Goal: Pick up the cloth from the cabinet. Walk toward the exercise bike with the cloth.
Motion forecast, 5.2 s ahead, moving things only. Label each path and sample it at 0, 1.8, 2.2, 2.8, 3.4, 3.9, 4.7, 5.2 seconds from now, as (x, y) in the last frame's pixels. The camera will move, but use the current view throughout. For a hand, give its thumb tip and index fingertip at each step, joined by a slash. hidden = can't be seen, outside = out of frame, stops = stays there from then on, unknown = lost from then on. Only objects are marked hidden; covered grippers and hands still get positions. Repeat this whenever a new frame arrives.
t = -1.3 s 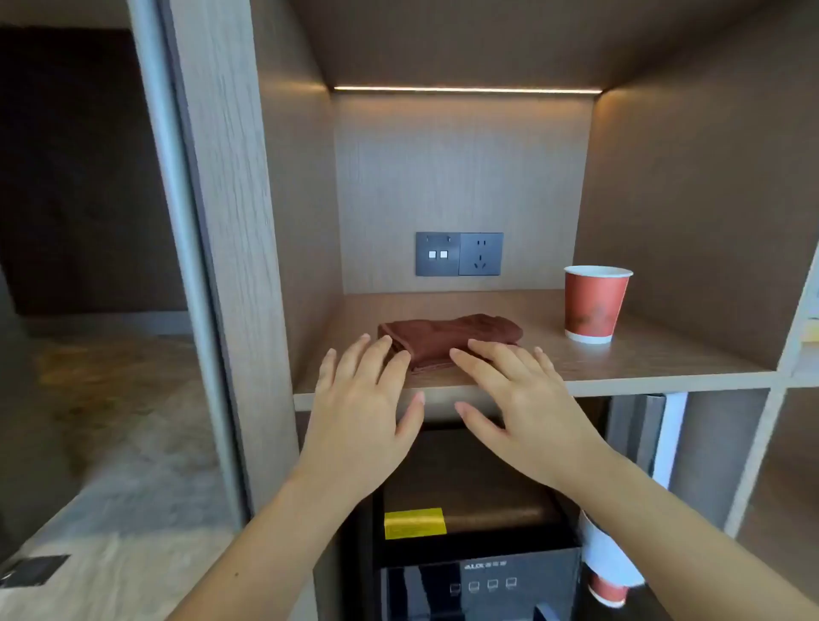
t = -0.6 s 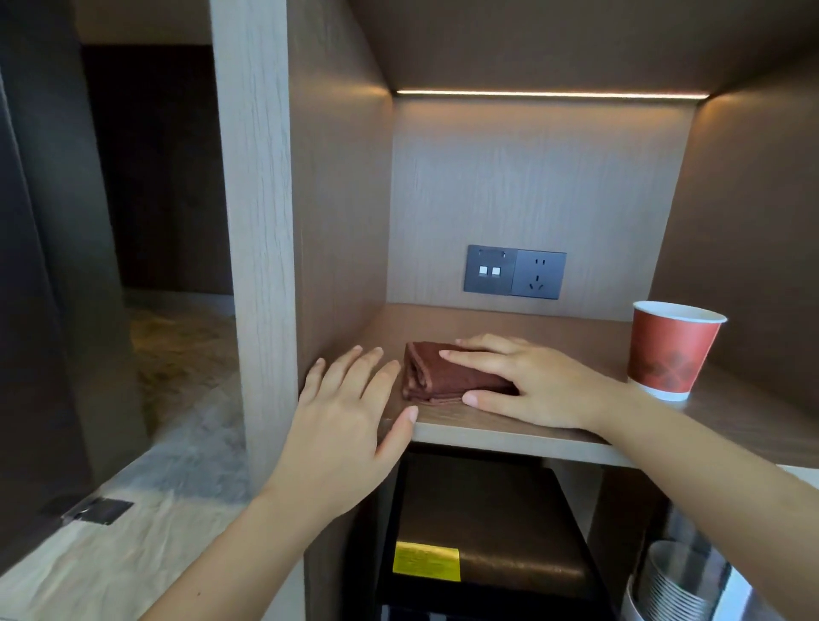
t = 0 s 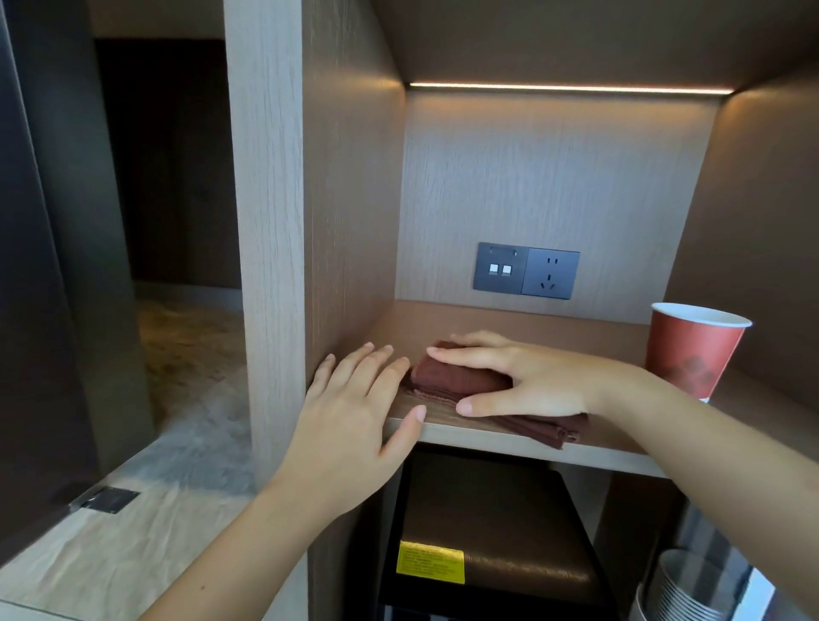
dark brown folded cloth: (484, 384) (460, 430) outside hidden hidden hidden hidden hidden
left hand: (421, 402)/(407, 364) (340, 496)/(311, 450) outside unknown
right hand: (451, 404)/(421, 349) (411, 443)/(374, 391) outside unknown

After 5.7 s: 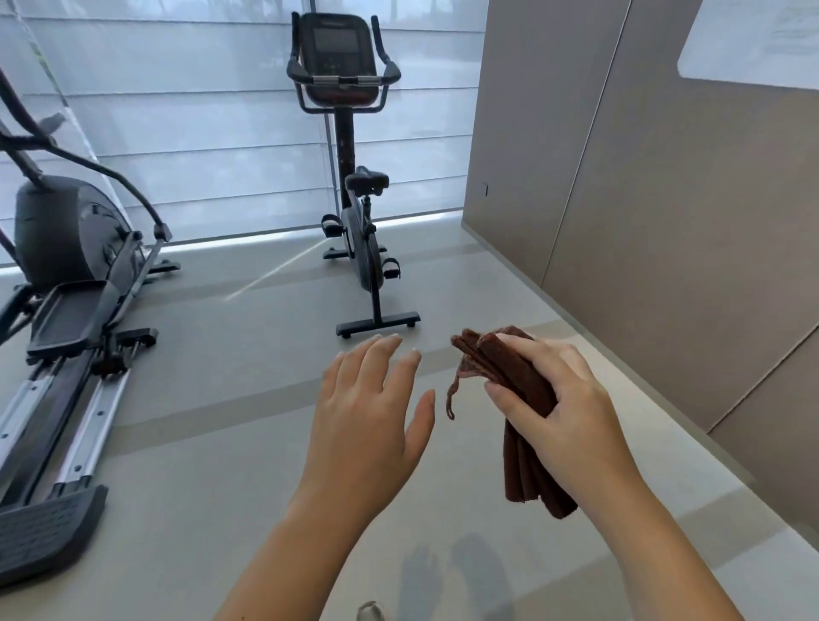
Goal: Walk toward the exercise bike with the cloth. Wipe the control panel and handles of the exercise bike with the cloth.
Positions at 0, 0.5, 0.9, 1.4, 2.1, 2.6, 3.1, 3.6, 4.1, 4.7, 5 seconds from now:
dark brown folded cloth: (525, 397) (437, 216) (472, 175) (479, 148) (456, 118) (458, 98) (443, 83) (416, 65) (405, 53) (383, 36) (390, 54)
left hand: (425, 389)/(409, 360) (383, 218)/(377, 211) (434, 174)/(429, 167) (451, 150)/(448, 145) (438, 126)/(434, 123) (441, 106)/(438, 101) (429, 81)/(424, 80) (402, 53)/(398, 50) (389, 55)/(386, 49) stops
right hand: (485, 386)/(486, 337) (420, 213)/(423, 189) (459, 171)/(464, 156) (469, 146)/(471, 136) (449, 118)/(450, 111) (453, 98)/(453, 90) (438, 85)/(437, 75) (411, 65)/(411, 54) (400, 53)/(400, 44) (380, 31)/(380, 23) (387, 52)/(386, 44)

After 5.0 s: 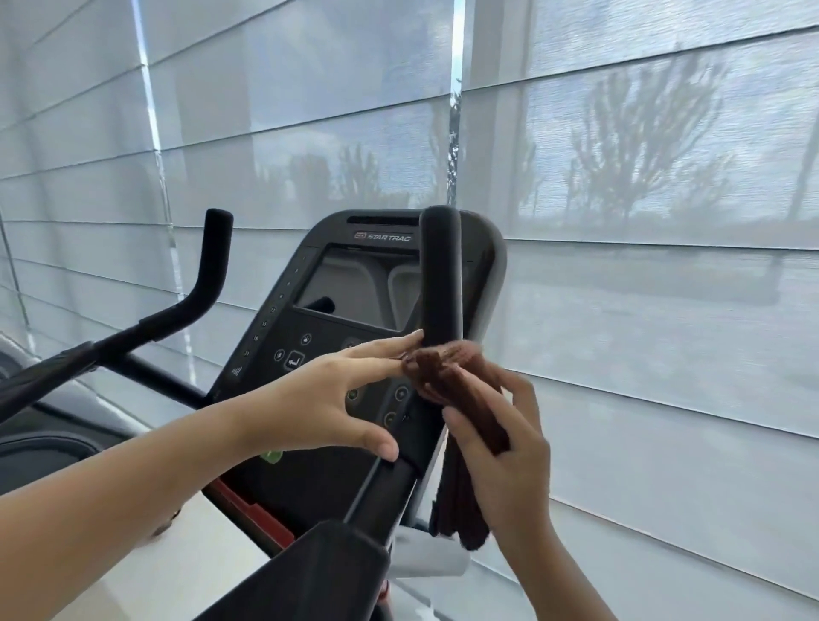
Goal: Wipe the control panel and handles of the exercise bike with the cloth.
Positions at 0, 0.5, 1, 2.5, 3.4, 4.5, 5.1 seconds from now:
dark brown folded cloth: (463, 423) (470, 382) (459, 410) (427, 431) (405, 340) (394, 433) (360, 608)
left hand: (409, 459)/(439, 361) (407, 460)/(434, 362) (409, 456)/(432, 363) (365, 482)/(387, 403) (356, 484)/(379, 423) (349, 444)/(376, 394) outside/(244, 591)
right hand: (441, 405)/(450, 361) (449, 370)/(457, 331) (435, 394)/(450, 349) (402, 416)/(392, 372) (382, 360)/(390, 342) (366, 422)/(358, 399) (349, 554)/(330, 508)

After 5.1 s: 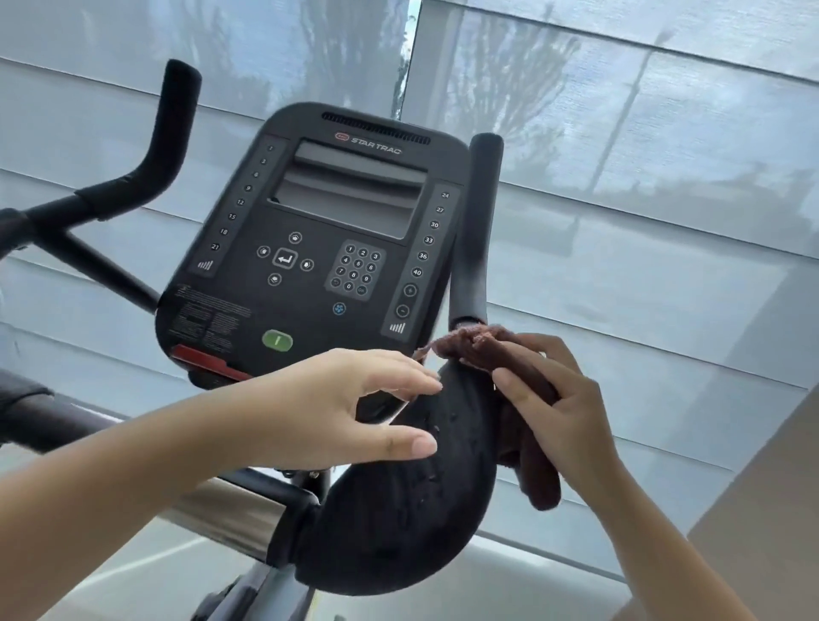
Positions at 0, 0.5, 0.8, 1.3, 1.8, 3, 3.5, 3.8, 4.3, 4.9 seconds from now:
dark brown folded cloth: (514, 391) (507, 412) (503, 440) (484, 493) (434, 572) outside (430, 501) (431, 599) (498, 468) (493, 405)
left hand: (446, 447)/(459, 385) (501, 552)/(462, 382) (468, 607)/(417, 413) (393, 586)/(373, 440) (358, 584)/(340, 473) (334, 578)/(318, 500) (328, 577)/(313, 497) (339, 582)/(327, 479) (364, 601)/(340, 483) (367, 597)/(341, 484)
right hand: (490, 370)/(484, 342) (469, 398)/(461, 370) (474, 427)/(462, 396) (442, 477)/(435, 444) (375, 534)/(377, 487) (306, 611)/(329, 560) (387, 452)/(395, 419) (400, 558)/(405, 506) (480, 429)/(492, 394) (486, 379)/(497, 347)

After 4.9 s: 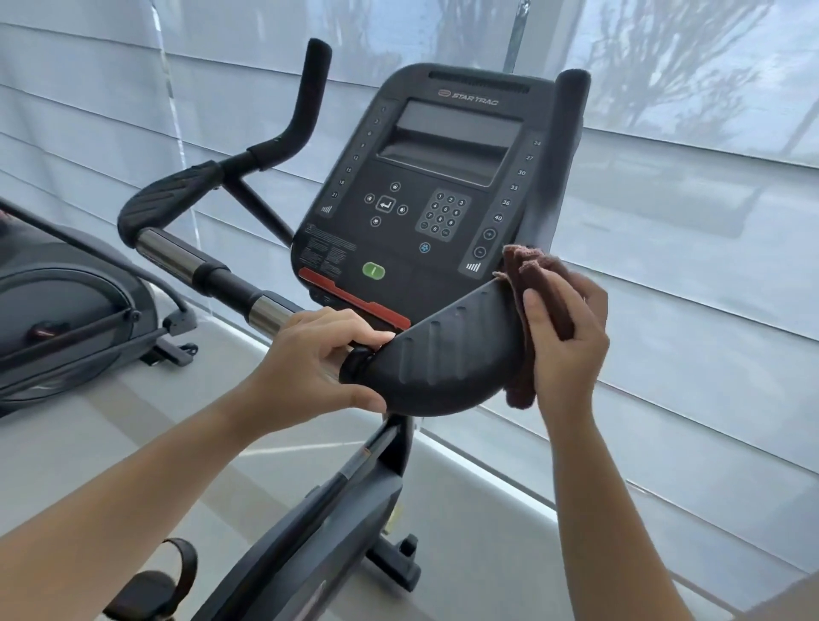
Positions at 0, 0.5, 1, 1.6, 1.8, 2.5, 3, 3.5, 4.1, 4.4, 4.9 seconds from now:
dark brown folded cloth: (531, 314) (510, 366) (448, 401) (417, 382) (381, 320) (323, 340) (266, 319) (293, 335) (235, 302) (199, 279) (176, 265)
left hand: (397, 403)/(394, 345) (398, 401)/(394, 344) (387, 397)/(392, 340) (361, 383)/(387, 322) (319, 363)/(327, 311) (294, 339)/(300, 300) (244, 316)/(253, 284) (244, 321)/(250, 284) (165, 299)/(165, 260) (149, 285)/(151, 242) (130, 266)/(139, 230)
right hand: (527, 291)/(541, 264) (516, 339)/(534, 318) (429, 363)/(454, 355) (408, 340)/(434, 320) (357, 278)/(379, 264) (268, 356)/(304, 282) (230, 337)/(265, 257) (258, 369)/(308, 302) (195, 317)/(234, 247) (167, 302)/(195, 229) (142, 285)/(171, 221)

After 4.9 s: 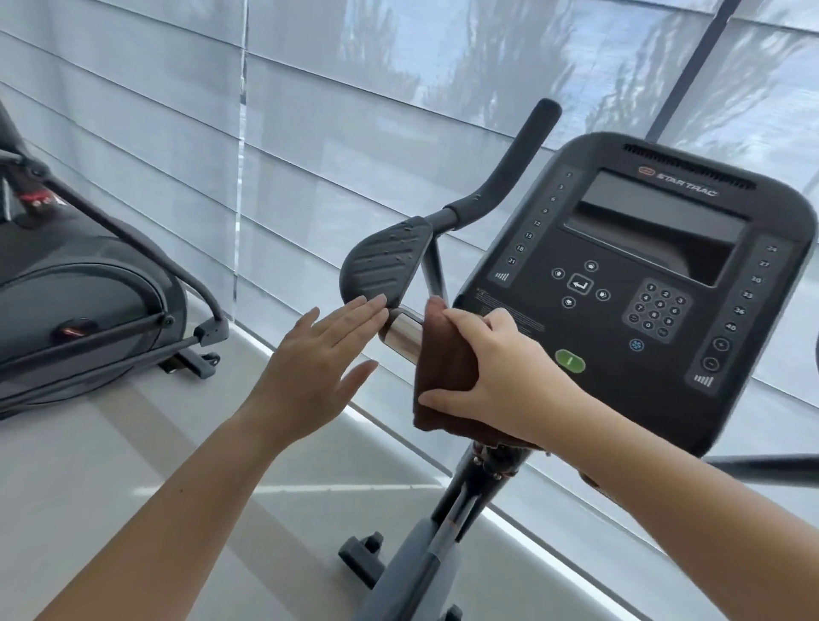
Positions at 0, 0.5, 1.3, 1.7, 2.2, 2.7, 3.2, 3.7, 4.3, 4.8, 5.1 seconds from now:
dark brown folded cloth: (450, 371) (458, 375) (435, 360) (470, 373) (531, 421) (594, 471) (641, 525) (624, 509) (700, 557) outside outside
left hand: (374, 356)/(383, 310) (350, 342)/(373, 302) (352, 341)/(371, 304) (356, 342)/(372, 303) (428, 376)/(429, 328) (512, 422)/(517, 379) (515, 417)/(519, 381) (514, 420)/(519, 381) (521, 496)/(517, 445) outside outside
right hand: (415, 395)/(434, 308) (400, 346)/(426, 327) (405, 391)/(436, 316) (439, 393)/(464, 330) (502, 451)/(529, 372) (556, 507)/(559, 400) (594, 443)/(585, 374) (557, 454)/(566, 391) (635, 527)/(636, 462) outside outside

